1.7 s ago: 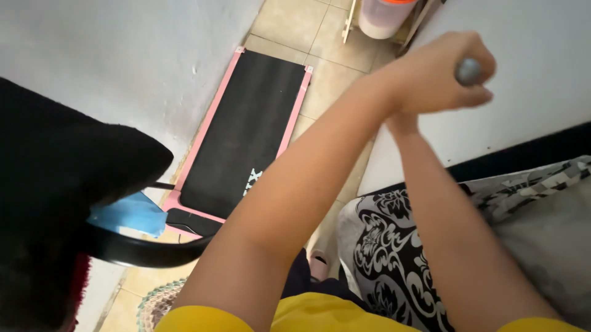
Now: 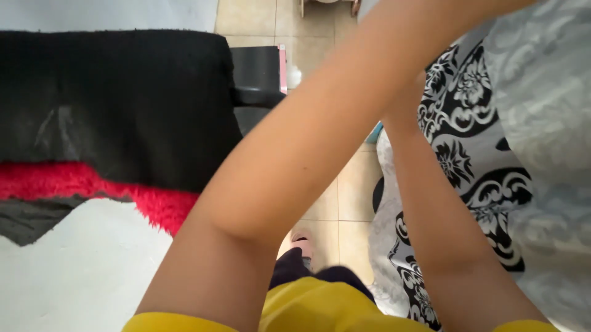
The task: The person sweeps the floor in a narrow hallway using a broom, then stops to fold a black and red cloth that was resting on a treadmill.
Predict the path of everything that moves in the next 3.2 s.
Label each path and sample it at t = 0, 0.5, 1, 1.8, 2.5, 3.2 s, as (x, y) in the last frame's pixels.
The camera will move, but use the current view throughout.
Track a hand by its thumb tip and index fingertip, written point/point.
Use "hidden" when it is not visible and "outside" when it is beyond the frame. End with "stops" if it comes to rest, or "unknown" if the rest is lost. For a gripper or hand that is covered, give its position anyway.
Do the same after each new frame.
pink broom with metal handle: hidden (525, 109) (460, 220) outside outside outside
right hand: (374, 65)/(385, 48) (373, 156)/(380, 145) (377, 162)/(390, 155) outside outside outside

